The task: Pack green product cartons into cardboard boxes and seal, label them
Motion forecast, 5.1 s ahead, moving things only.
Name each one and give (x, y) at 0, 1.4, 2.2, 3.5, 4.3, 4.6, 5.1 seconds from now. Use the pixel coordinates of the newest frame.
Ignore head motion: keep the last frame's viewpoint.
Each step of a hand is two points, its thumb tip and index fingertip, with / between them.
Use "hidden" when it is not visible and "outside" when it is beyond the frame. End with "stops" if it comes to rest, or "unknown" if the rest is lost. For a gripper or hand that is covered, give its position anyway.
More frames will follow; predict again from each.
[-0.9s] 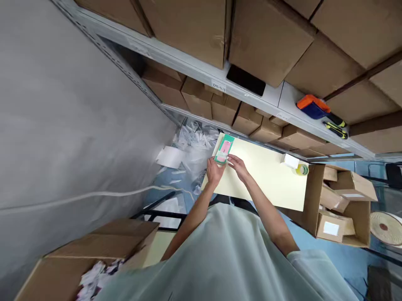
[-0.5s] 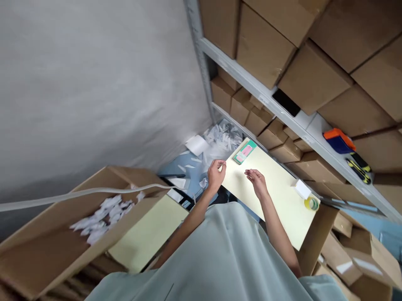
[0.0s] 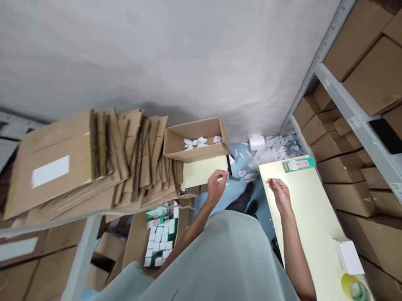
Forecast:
brown cardboard box: (53, 166) outside (46, 169) (341, 230) (337, 218) (346, 224) (353, 239)
left hand: (227, 171)/(226, 178) (52, 213)/(78, 199) (100, 204)/(115, 187) (296, 190)/(302, 182) (309, 187)/(308, 187) (309, 192)/(309, 191) (313, 207)/(318, 203)
right hand: (273, 180)/(272, 182) (27, 202)/(77, 197) (135, 213)/(162, 201) (354, 285)/(350, 271) (315, 252)/(310, 249) (330, 248)/(335, 244) (325, 247)/(330, 241)

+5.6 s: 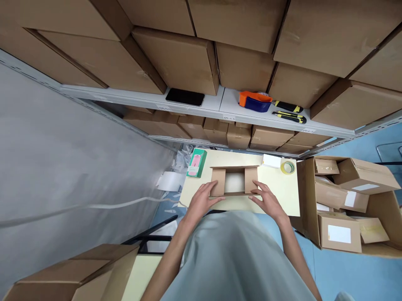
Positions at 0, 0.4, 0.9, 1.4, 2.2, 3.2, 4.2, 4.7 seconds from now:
left hand: (223, 196)/(220, 182) (219, 181)/(214, 166) (222, 176)/(217, 168) (222, 173)/(220, 165) (223, 173)/(220, 165) (225, 171)/(222, 164) (231, 175)/(227, 169) (229, 174)/(226, 169)
right hand: (249, 195)/(249, 192) (254, 181)/(260, 165) (247, 179)/(251, 176) (244, 175)/(251, 165) (246, 175)/(252, 165) (248, 171)/(252, 163) (253, 172)/(255, 167) (254, 172)/(254, 167)

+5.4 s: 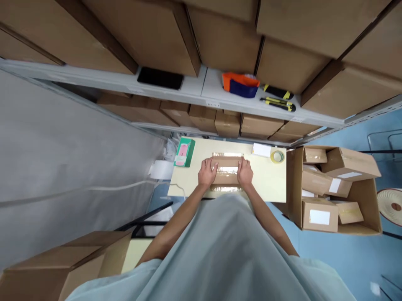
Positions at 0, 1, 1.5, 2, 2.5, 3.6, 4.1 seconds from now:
orange and blue tape dispenser: (241, 84) (239, 86) (239, 90) (220, 179) (211, 186) (211, 190) (214, 194)
left hand: (215, 165)/(213, 160) (233, 105)/(237, 84) (232, 109)/(238, 89) (209, 183)/(208, 165) (201, 189)/(204, 174) (194, 184)/(200, 179) (196, 186)/(199, 186)
right hand: (240, 164)/(242, 159) (241, 95)/(246, 90) (243, 98)/(245, 93) (225, 191)/(229, 187) (212, 197)/(223, 186) (213, 202)/(222, 191) (217, 205)/(226, 194)

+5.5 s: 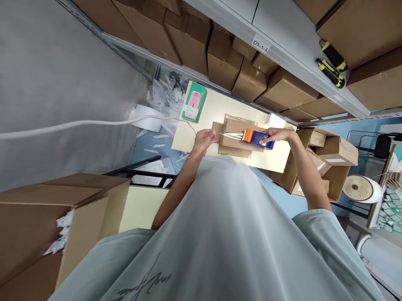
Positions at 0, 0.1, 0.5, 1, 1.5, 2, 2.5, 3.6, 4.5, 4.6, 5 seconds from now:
brown cardboard box: (237, 138) (237, 138) (237, 138) (238, 136) (240, 136) (242, 135) (244, 136) (247, 135) stops
orange and blue tape dispenser: (258, 139) (257, 140) (259, 141) (258, 141) (256, 141) (255, 139) (260, 141) (292, 145) (285, 145) (283, 145) (275, 144)
left hand: (217, 131)/(214, 133) (216, 132)/(214, 133) (218, 132)/(215, 133) (224, 131)/(222, 133) (225, 132)/(227, 128) (245, 149)/(243, 119) (246, 150)/(240, 120) (246, 146)/(236, 118) unknown
right hand: (260, 146)/(261, 146) (259, 146)/(259, 146) (261, 148)/(262, 147) (260, 146)/(259, 146) (256, 148)/(258, 147) (253, 147)/(256, 145) (255, 146)/(260, 148) (290, 150)/(290, 153) (280, 151)/(284, 152) (279, 151)/(282, 152) (275, 151)/(273, 149)

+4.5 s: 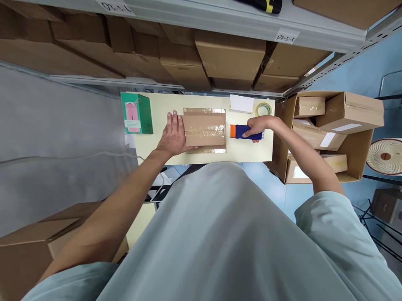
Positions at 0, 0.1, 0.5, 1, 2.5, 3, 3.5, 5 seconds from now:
brown cardboard box: (202, 131) (202, 132) (202, 132) (201, 132) (193, 132) (195, 133) (193, 134) (171, 124)
orange and blue tape dispenser: (246, 132) (245, 132) (234, 134) (247, 137) outside stops
right hand: (239, 143)/(250, 141) (240, 143)/(249, 142) (236, 143)/(237, 141) (242, 146)/(247, 139) (211, 134)/(221, 121) unknown

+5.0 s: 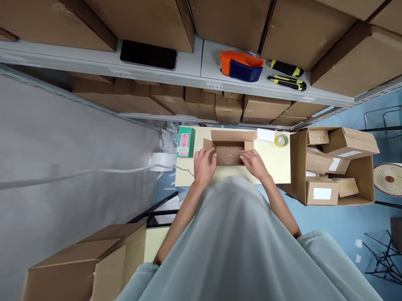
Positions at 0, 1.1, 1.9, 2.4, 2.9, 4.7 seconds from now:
brown cardboard box: (230, 150) (233, 161) (219, 195) (179, 254) (155, 266) (137, 289)
left hand: (214, 155)/(214, 149) (214, 163)/(211, 158) (199, 212)/(197, 204) (177, 280)/(176, 272) (154, 292)/(151, 290) outside
right hand: (241, 156)/(236, 156) (251, 164)/(254, 155) (234, 187)/(234, 182) (183, 236)/(184, 229) (153, 249)/(155, 236) (114, 272)/(113, 269)

